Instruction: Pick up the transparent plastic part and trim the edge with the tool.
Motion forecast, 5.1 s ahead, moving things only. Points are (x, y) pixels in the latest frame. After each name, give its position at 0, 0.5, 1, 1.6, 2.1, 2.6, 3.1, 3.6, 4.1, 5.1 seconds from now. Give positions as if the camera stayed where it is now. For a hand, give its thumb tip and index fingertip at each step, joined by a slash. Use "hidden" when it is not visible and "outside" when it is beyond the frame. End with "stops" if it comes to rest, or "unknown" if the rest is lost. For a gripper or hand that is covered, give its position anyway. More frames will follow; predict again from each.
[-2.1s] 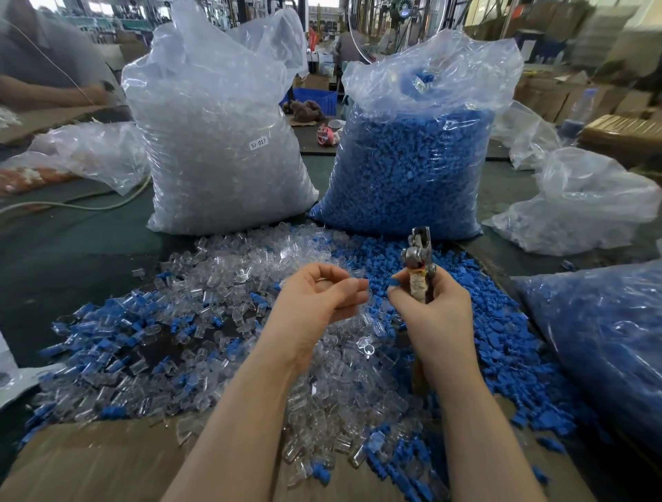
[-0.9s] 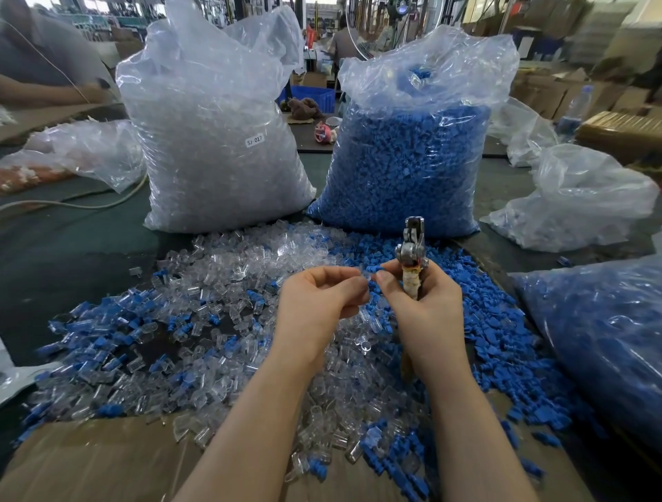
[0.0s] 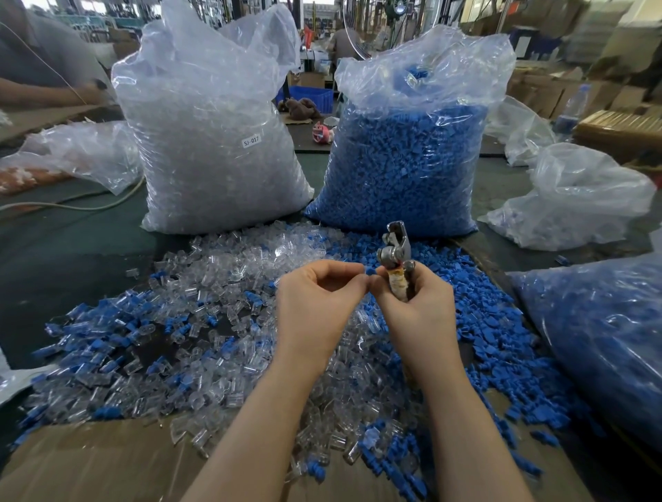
metal cutting pliers with taped handle: (397, 265) (386, 280) (379, 284) (378, 284) (402, 277) (400, 297) (393, 304) (394, 303) (399, 303) (403, 293)
small transparent plastic part: (366, 273) (353, 265) (354, 266) (332, 258) hidden hidden hidden hidden hidden hidden
small blue plastic insert: (370, 271) (357, 261) (357, 261) (336, 254) hidden hidden hidden hidden hidden hidden
left hand: (367, 278)/(365, 269) (350, 269)/(351, 263) (350, 271)/(351, 265) (330, 264)/(328, 258) unknown
right hand: (369, 278)/(375, 282) (369, 305)/(367, 295) (371, 314)/(360, 305) (372, 311)/(370, 308) (396, 299)/(403, 304) (404, 311)/(412, 313) (396, 317)/(406, 319) (402, 323)/(410, 323) (406, 326)/(416, 328) (404, 309)/(416, 312)

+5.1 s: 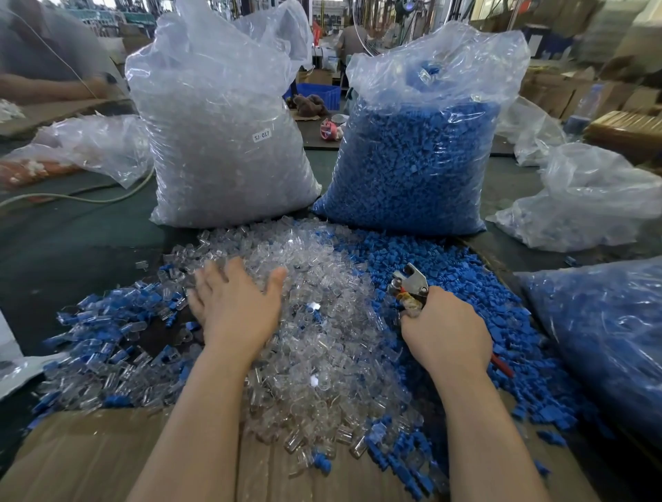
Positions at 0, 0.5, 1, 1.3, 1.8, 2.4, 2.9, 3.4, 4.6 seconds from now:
metal cutting pliers with taped handle: (411, 291) (412, 289) (413, 285) (418, 280) (423, 275) (427, 264) (421, 260) (414, 260) (397, 275)
small transparent plastic part: hidden hidden hidden hidden hidden (327, 273) (346, 273) (369, 270) (363, 260)
left hand: (275, 263)/(228, 254) (260, 269)/(206, 267) (309, 268)/(270, 257) (318, 269)/(291, 248) (245, 304)/(235, 285) (340, 291)/(332, 261) (347, 274)/(343, 251) (367, 274)/(363, 269) (362, 261)/(363, 259)
right hand: (411, 307)/(423, 309) (415, 305)/(425, 309) (413, 304)/(424, 308) (416, 297)/(424, 305) (416, 284)/(428, 298) (406, 273)/(415, 282) (392, 268)/(398, 274) (382, 268)/(389, 270) (380, 294)/(378, 289)

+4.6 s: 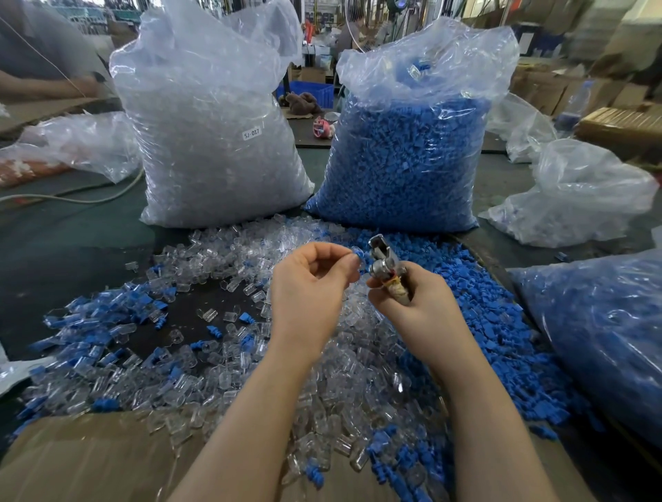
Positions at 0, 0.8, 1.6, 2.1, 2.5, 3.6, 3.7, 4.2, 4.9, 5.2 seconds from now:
metal cutting pliers with taped handle: (389, 272) (381, 278) (396, 274) (398, 279) (409, 286) (410, 285) (416, 281) (403, 297) (416, 277) (400, 283)
small transparent plastic part: hidden hidden hidden hidden hidden (305, 294) (305, 294) (305, 300) (317, 276) (317, 275)
left hand: (354, 259)/(355, 257) (354, 263)/(354, 260) (133, 286)/(132, 276) (122, 263)/(125, 256) (280, 280)/(280, 273) (307, 295)/(308, 286) (307, 300)/(309, 287) (302, 304)/(311, 287) (314, 281)/(317, 275) (314, 281)/(315, 274)
right hand: (372, 292)/(370, 287) (376, 305)/(364, 301) (384, 294)/(391, 297) (391, 298)/(400, 301) (411, 303)/(421, 304) (404, 299)/(427, 298) (410, 297)/(429, 299) (405, 320)/(420, 323) (408, 289)/(423, 302) (401, 299)/(410, 311)

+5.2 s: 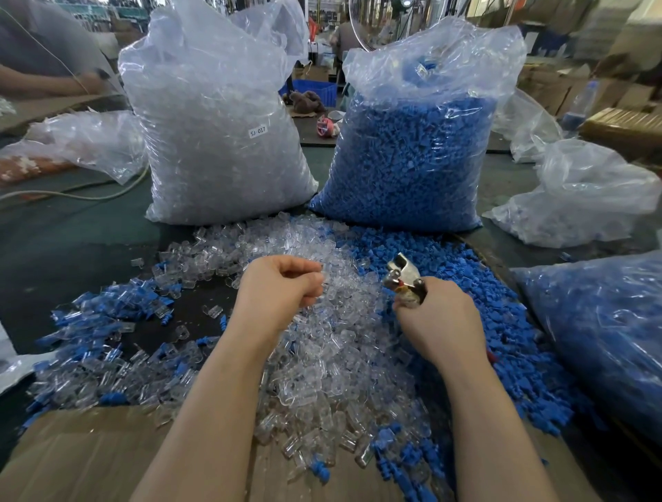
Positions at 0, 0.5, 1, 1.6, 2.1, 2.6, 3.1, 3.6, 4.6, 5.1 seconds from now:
metal cutting pliers with taped handle: (404, 282) (395, 288) (437, 295) (453, 298) (402, 278) (410, 289) (409, 289) (403, 266) (417, 286) (409, 296)
small transparent plastic part: (322, 272) (328, 277) (325, 280) (325, 280) (324, 279) (323, 277) (330, 281) (360, 280) (345, 274) (346, 275)
left hand: (319, 279)/(320, 272) (323, 281)/(325, 276) (321, 279)/(321, 275) (321, 280)/(321, 274) (320, 280)/(320, 274) (319, 277)/(319, 272) (326, 279)/(326, 275) (355, 280)/(353, 277) (342, 277)/(337, 272) (342, 278)/(337, 272)
right hand: (405, 297)/(414, 309) (394, 302)/(405, 314) (435, 321)/(454, 310) (448, 326)/(485, 310) (394, 294)/(404, 303) (411, 305)/(422, 308) (413, 308)/(421, 312) (378, 283)/(384, 284) (423, 314)/(432, 316) (416, 318)/(426, 320)

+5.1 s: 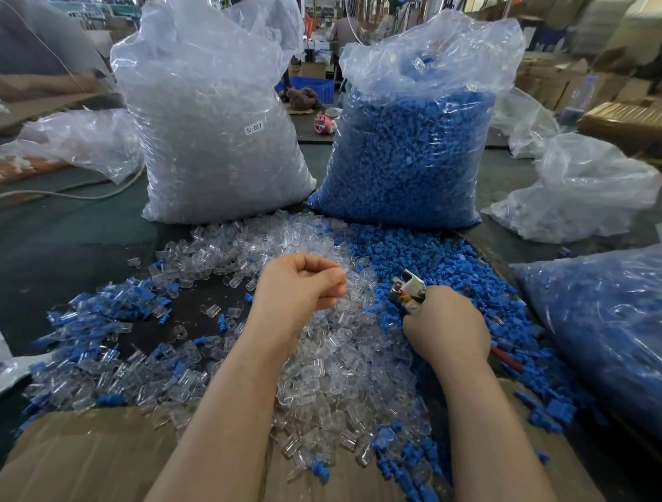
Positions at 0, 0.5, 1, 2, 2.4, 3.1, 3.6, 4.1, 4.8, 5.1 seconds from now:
metal cutting pliers with taped handle: (409, 293) (413, 260) (391, 257) (379, 259) (393, 253) (405, 250) (397, 253) (385, 268) stops
small transparent plastic part: (344, 272) (354, 271) (357, 265) (353, 262) (351, 256) (366, 258) (365, 260) (360, 254) stops
small blue plastic insert: hidden (388, 273) (365, 265) (363, 264) (362, 263) (372, 255) (369, 258) (363, 248) stops
left hand: (341, 276)/(336, 270) (353, 274)/(347, 270) (363, 271)/(351, 266) (357, 266)/(353, 263) (357, 264)/(349, 260) (369, 264)/(365, 259) (366, 260)/(362, 261) (357, 258)/(359, 255) stops
right hand: (416, 315)/(426, 317) (383, 277)/(392, 277) (366, 275)/(370, 273) (361, 277)/(370, 282) (366, 263)/(375, 271) (376, 259)/(385, 266) (373, 268)/(372, 270) (364, 285)/(372, 286) (374, 290)/(380, 295) (374, 294)/(374, 294)

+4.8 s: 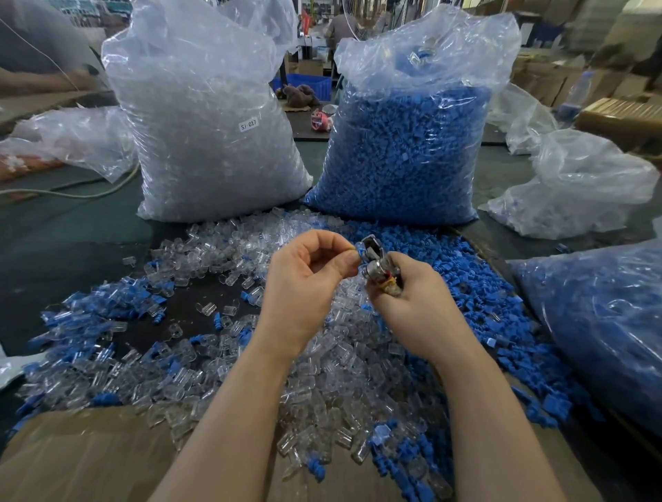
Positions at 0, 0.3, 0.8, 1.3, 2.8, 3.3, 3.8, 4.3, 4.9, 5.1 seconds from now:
metal cutting pliers with taped handle: (381, 267) (379, 270) (380, 271) (373, 274) (393, 269) (393, 274) (410, 242) (405, 241) (396, 232) (389, 229)
small transparent plastic part: hidden hidden hidden hidden hidden hidden (309, 262) (331, 264) (345, 265) (352, 264)
right hand: (370, 287)/(376, 292) (370, 292)/(370, 291) (369, 289)/(383, 294) (366, 288)/(384, 292) (400, 306)/(403, 304) (401, 303)/(406, 302) (398, 270)/(397, 268) (387, 266)/(388, 274) (371, 257)/(372, 263) (365, 258)/(369, 263)

